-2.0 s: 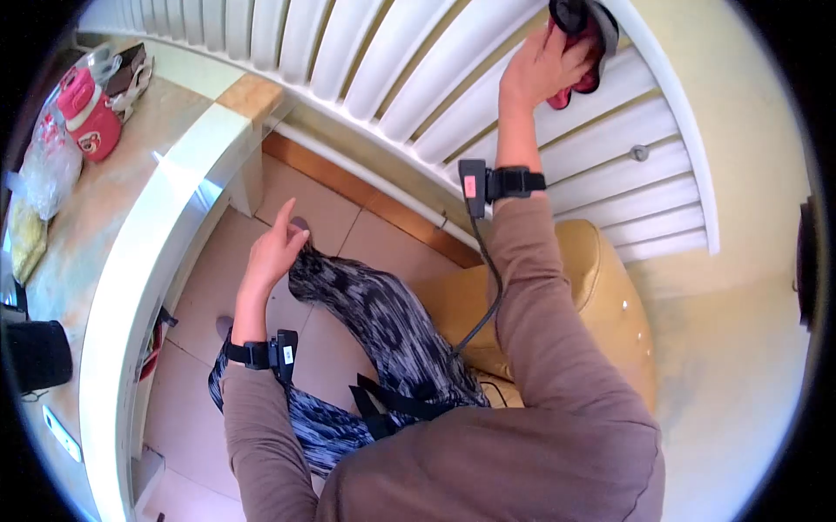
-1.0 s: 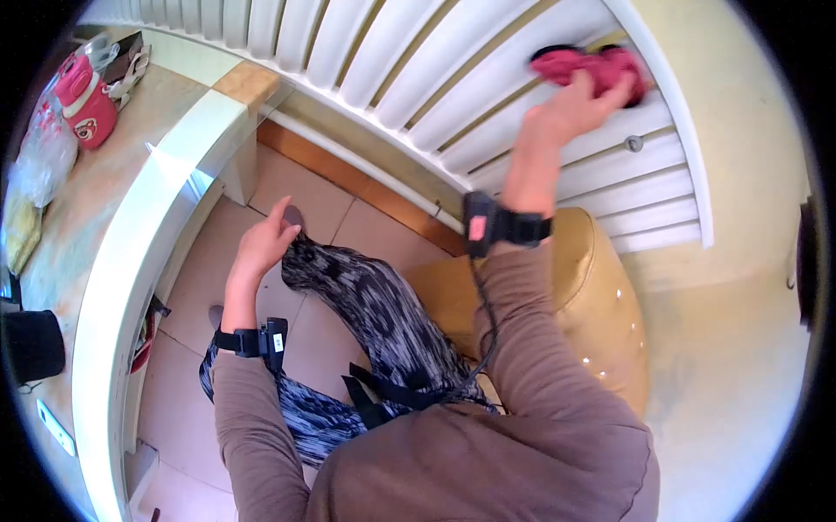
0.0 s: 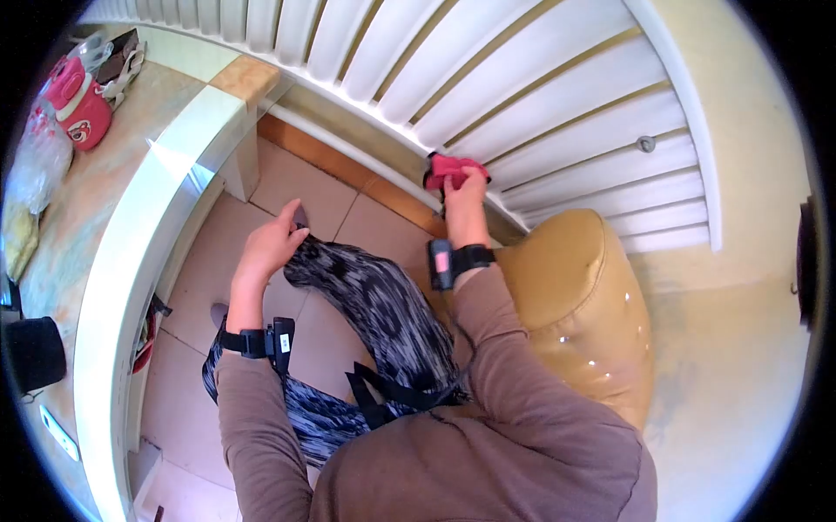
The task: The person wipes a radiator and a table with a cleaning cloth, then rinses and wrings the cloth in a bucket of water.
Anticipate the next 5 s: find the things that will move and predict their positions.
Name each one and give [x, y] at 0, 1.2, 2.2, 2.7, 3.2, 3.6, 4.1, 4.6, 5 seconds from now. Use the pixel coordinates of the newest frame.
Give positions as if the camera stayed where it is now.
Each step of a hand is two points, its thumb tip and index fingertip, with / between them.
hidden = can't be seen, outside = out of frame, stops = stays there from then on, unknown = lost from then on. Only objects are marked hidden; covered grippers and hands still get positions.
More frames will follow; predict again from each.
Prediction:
pink cleaning cloth with black trim: [453, 172] [486, 196] [446, 184] [415, 128] outside [353, 94] outside [385, 117] [469, 65]
left hand: [303, 233]/[295, 201] [285, 248]/[276, 216] [292, 241]/[284, 212] [290, 248]/[279, 229] [283, 250]/[271, 235] stops
right hand: [465, 169]/[469, 162] [484, 187]/[502, 192] [449, 178]/[469, 172] [426, 114]/[436, 94] outside [360, 121]/[348, 110] outside [403, 136]/[390, 126] [493, 81]/[479, 71]

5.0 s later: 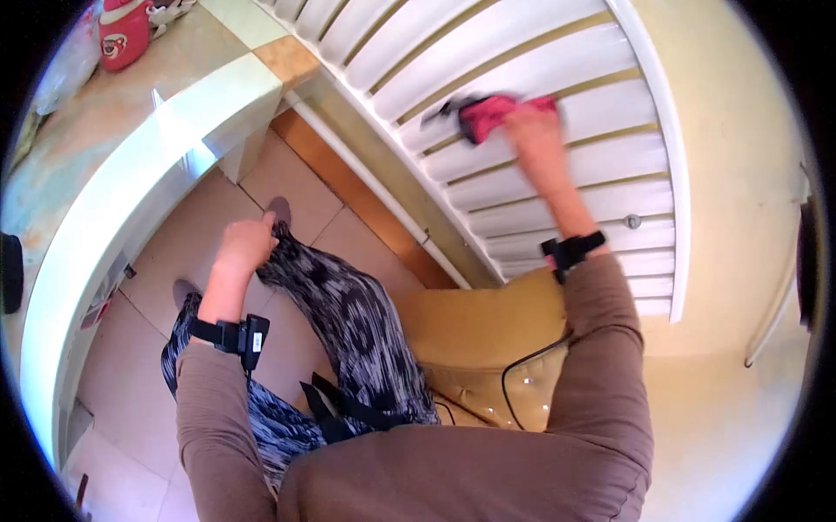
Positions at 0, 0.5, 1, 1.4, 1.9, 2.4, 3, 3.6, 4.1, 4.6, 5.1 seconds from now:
pink cleaning cloth with black trim: [502, 117] [488, 135] [449, 180] [583, 149] [443, 194] [352, 243] [312, 213] [451, 245] [471, 249] stops
left hand: [271, 244]/[267, 223] [271, 244]/[267, 223] [267, 246]/[263, 227] [266, 246]/[264, 222] [267, 241]/[262, 222] [295, 242]/[293, 206] [301, 227]/[311, 197] [314, 242]/[315, 221] [300, 243]/[298, 222] [305, 239]/[304, 217] [298, 245]/[296, 223]
right hand: [519, 138]/[509, 125] [508, 158]/[491, 143] [460, 194]/[460, 196] [604, 170]/[593, 162] [465, 207]/[455, 206] [362, 230]/[337, 225] [342, 202]/[310, 198] [472, 243]/[480, 244] [481, 241]/[490, 242] [480, 243]/[479, 245] [486, 254]/[481, 255]

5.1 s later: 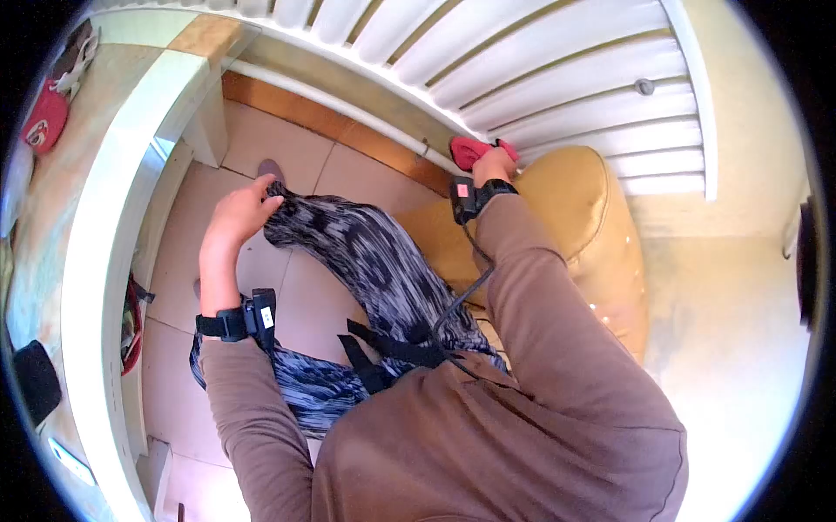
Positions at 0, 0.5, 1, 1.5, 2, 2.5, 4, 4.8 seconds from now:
pink cleaning cloth with black trim: [478, 153] [395, 145] [452, 125] [435, 131] [457, 128] [441, 137] [269, 136] [717, 74]
left hand: [279, 203]/[272, 181] [275, 200]/[269, 178] [271, 203]/[262, 182] [269, 203]/[262, 182] [266, 206]/[259, 184] [266, 205]/[258, 187] [266, 163]/[254, 138] [206, 137]/[225, 124]
right hand: [491, 149]/[488, 151] [402, 130]/[405, 120] [466, 115]/[485, 121] [468, 111]/[463, 109] [465, 119]/[478, 118] [442, 126]/[455, 113] [299, 80]/[282, 86] [744, 98]/[742, 91]

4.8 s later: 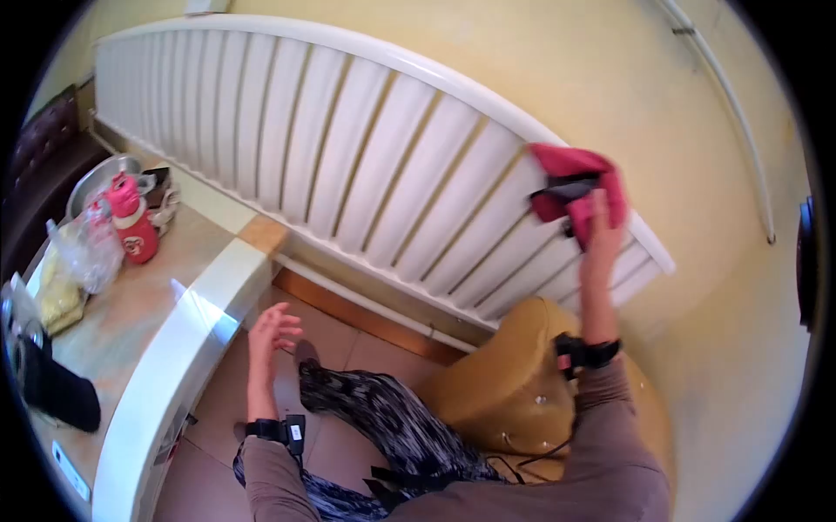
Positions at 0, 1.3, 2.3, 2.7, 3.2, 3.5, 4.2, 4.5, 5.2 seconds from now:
pink cleaning cloth with black trim: [577, 189] [406, 79] [656, 257] [556, 167] [306, 50] [311, 44] [419, 107] [330, 84] [496, 195]
left hand: [276, 311]/[285, 305] [320, 367]/[313, 353] [259, 370]/[258, 363] [291, 379]/[283, 366] [305, 386]/[294, 377] stops
right hand: [597, 191]/[608, 179] [393, 78]/[400, 43] [667, 248]/[670, 248] [550, 155]/[561, 133] [298, 40]/[311, 24] [306, 52]/[306, 35] [430, 132]/[421, 114] [336, 102]/[331, 90] [498, 194]/[497, 181]

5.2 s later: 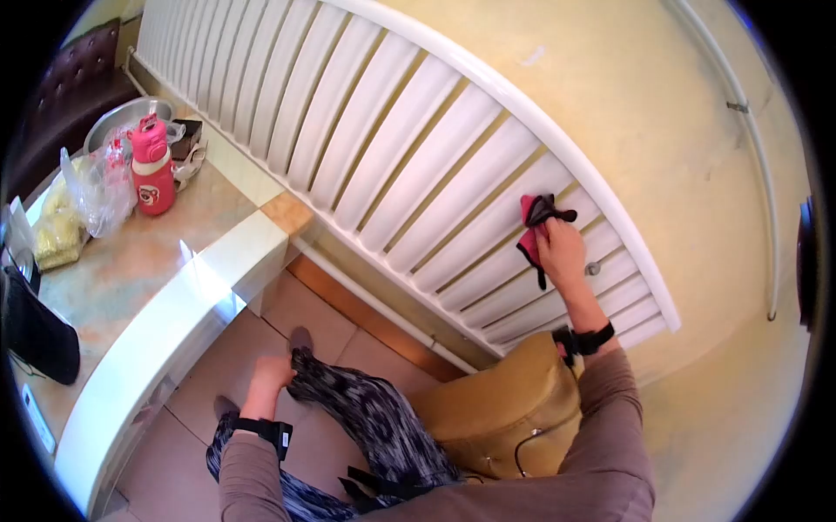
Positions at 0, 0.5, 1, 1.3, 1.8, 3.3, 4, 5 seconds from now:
pink cleaning cloth with black trim: [539, 228] [429, 146] [390, 232] [517, 134] [384, 265] [458, 238] [451, 285] [521, 197]
right hand: [542, 228]/[543, 215] [436, 172]/[420, 155] [402, 244]/[397, 243] [540, 141]/[525, 131] [395, 275]/[388, 270] [482, 243]/[474, 233] [468, 289]/[467, 287] [550, 199]/[538, 189]

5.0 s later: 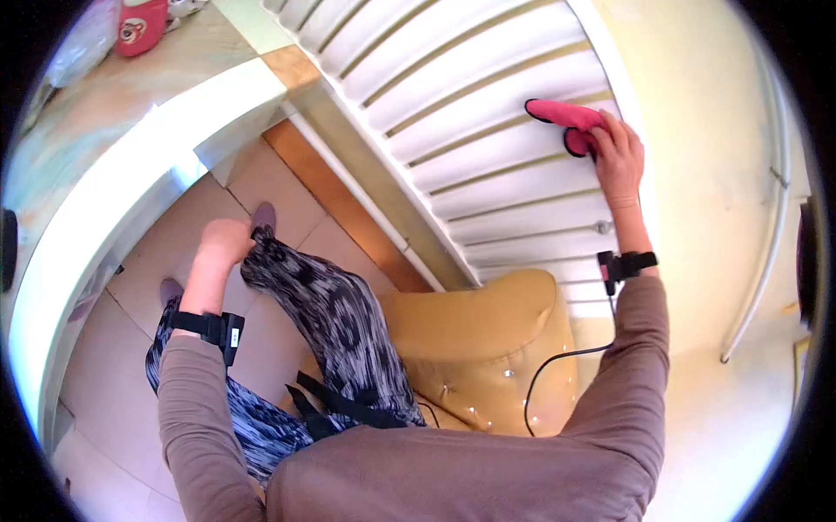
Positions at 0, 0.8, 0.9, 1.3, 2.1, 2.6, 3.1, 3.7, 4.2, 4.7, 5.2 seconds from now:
pink cleaning cloth with black trim: [573, 125] [353, 75] [375, 28] outside outside outside [313, 59] [388, 184] [316, 206] [324, 185] outside
left hand: [250, 245]/[241, 236] [252, 239]/[246, 228] [253, 241]/[247, 230] [254, 242]/[245, 228] [258, 237]/[257, 230] [271, 239]/[271, 229] [273, 232]/[274, 224] [251, 233]/[242, 213] [309, 216]/[303, 206] [319, 215]/[312, 208] [291, 225]/[287, 213]
right hand: [602, 141]/[596, 127] [385, 84]/[367, 72] [414, 45]/[393, 27] outside outside outside [318, 62]/[314, 61] [392, 192]/[384, 183] [347, 180]/[346, 172] [337, 157]/[327, 156] outside

